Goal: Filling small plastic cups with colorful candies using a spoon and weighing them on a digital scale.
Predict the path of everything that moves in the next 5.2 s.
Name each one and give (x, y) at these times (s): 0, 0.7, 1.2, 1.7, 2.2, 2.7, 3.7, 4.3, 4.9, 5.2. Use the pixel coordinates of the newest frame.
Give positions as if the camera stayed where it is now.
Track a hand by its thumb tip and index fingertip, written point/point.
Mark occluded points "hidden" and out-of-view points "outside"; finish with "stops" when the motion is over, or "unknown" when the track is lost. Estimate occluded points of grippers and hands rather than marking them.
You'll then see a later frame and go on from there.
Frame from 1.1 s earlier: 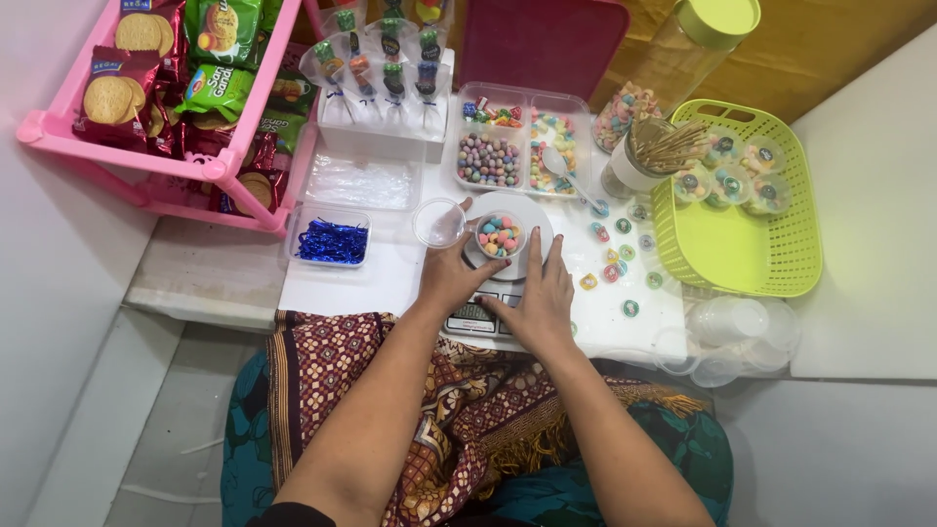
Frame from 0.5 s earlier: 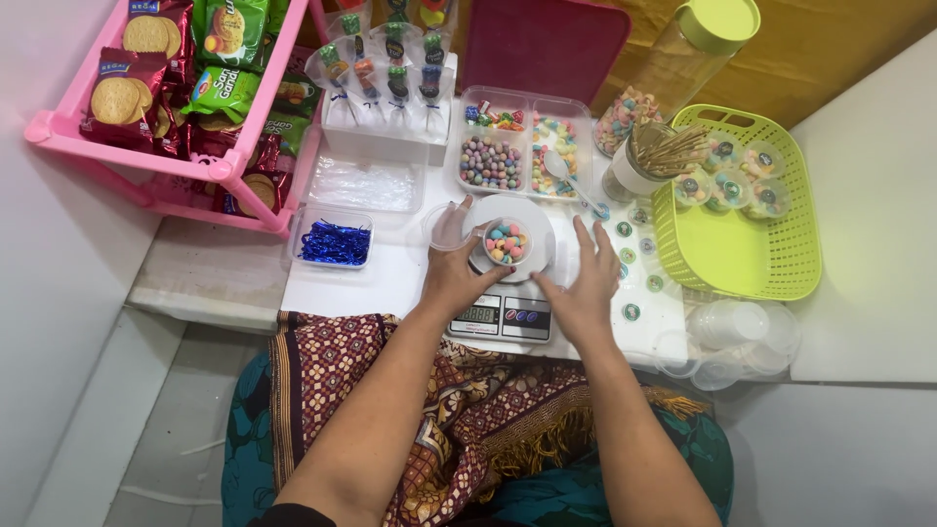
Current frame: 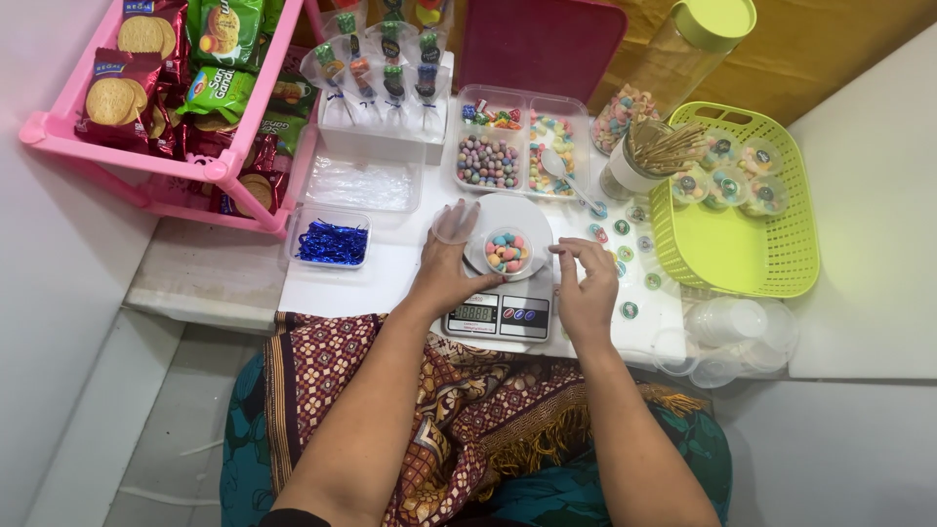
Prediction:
small clear cup of colorful candies with hinged lid: (507, 253) (527, 236) (518, 236) stops
translucent plastic spoon: (570, 180) (570, 180) (570, 180) (570, 180) (570, 180) (570, 180) (570, 180) (567, 212) (547, 224) (547, 227)
left hand: (509, 281)/(478, 205) (496, 262)/(484, 203) (421, 208)/(430, 204) (430, 211)/(438, 204) (432, 212)/(436, 204) (429, 212)/(436, 205) (450, 218)/(443, 203) (523, 270)/(499, 209) stops
right hand: (563, 250)/(550, 252) (508, 255)/(550, 207) (500, 256)/(539, 199) (505, 257)/(543, 198) (507, 254)/(550, 200) (575, 232)/(564, 241) (583, 210)/(606, 201) (612, 211)/(597, 202) (587, 227)/(564, 225) (588, 228)/(567, 227)

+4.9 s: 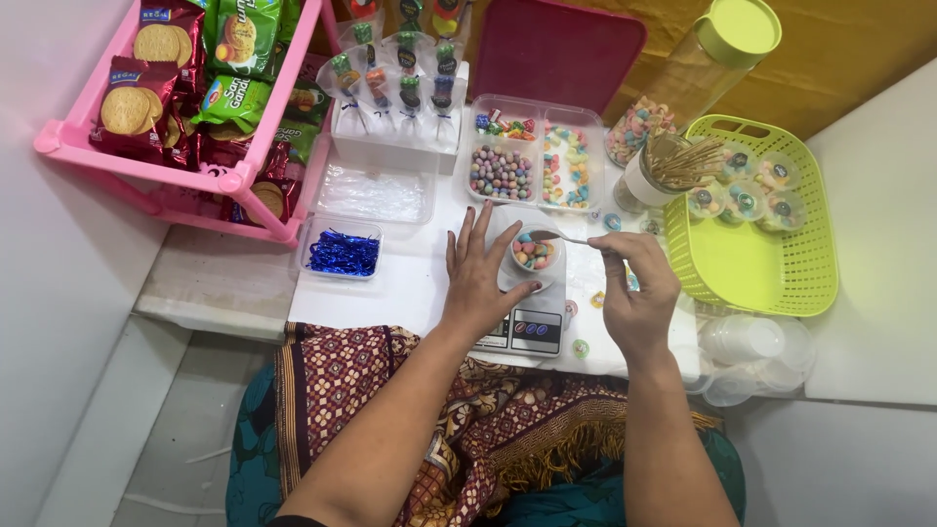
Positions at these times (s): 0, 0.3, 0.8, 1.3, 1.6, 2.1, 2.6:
translucent plastic spoon: (571, 240) (571, 244) (588, 233) (603, 227) (596, 231) (574, 244) (575, 242)
left hand: (540, 283)/(521, 224) (539, 281)/(521, 224) (538, 268)/(513, 215) (518, 248)/(493, 205) (517, 247)/(492, 205) (529, 267)/(513, 222) (524, 271)/(512, 223)
right hand: (611, 244)/(588, 242) (613, 245)/(591, 244) (638, 240)/(617, 234) (654, 238)/(643, 225) (649, 240)/(637, 226) (618, 246)/(601, 242) (612, 257)/(603, 242)

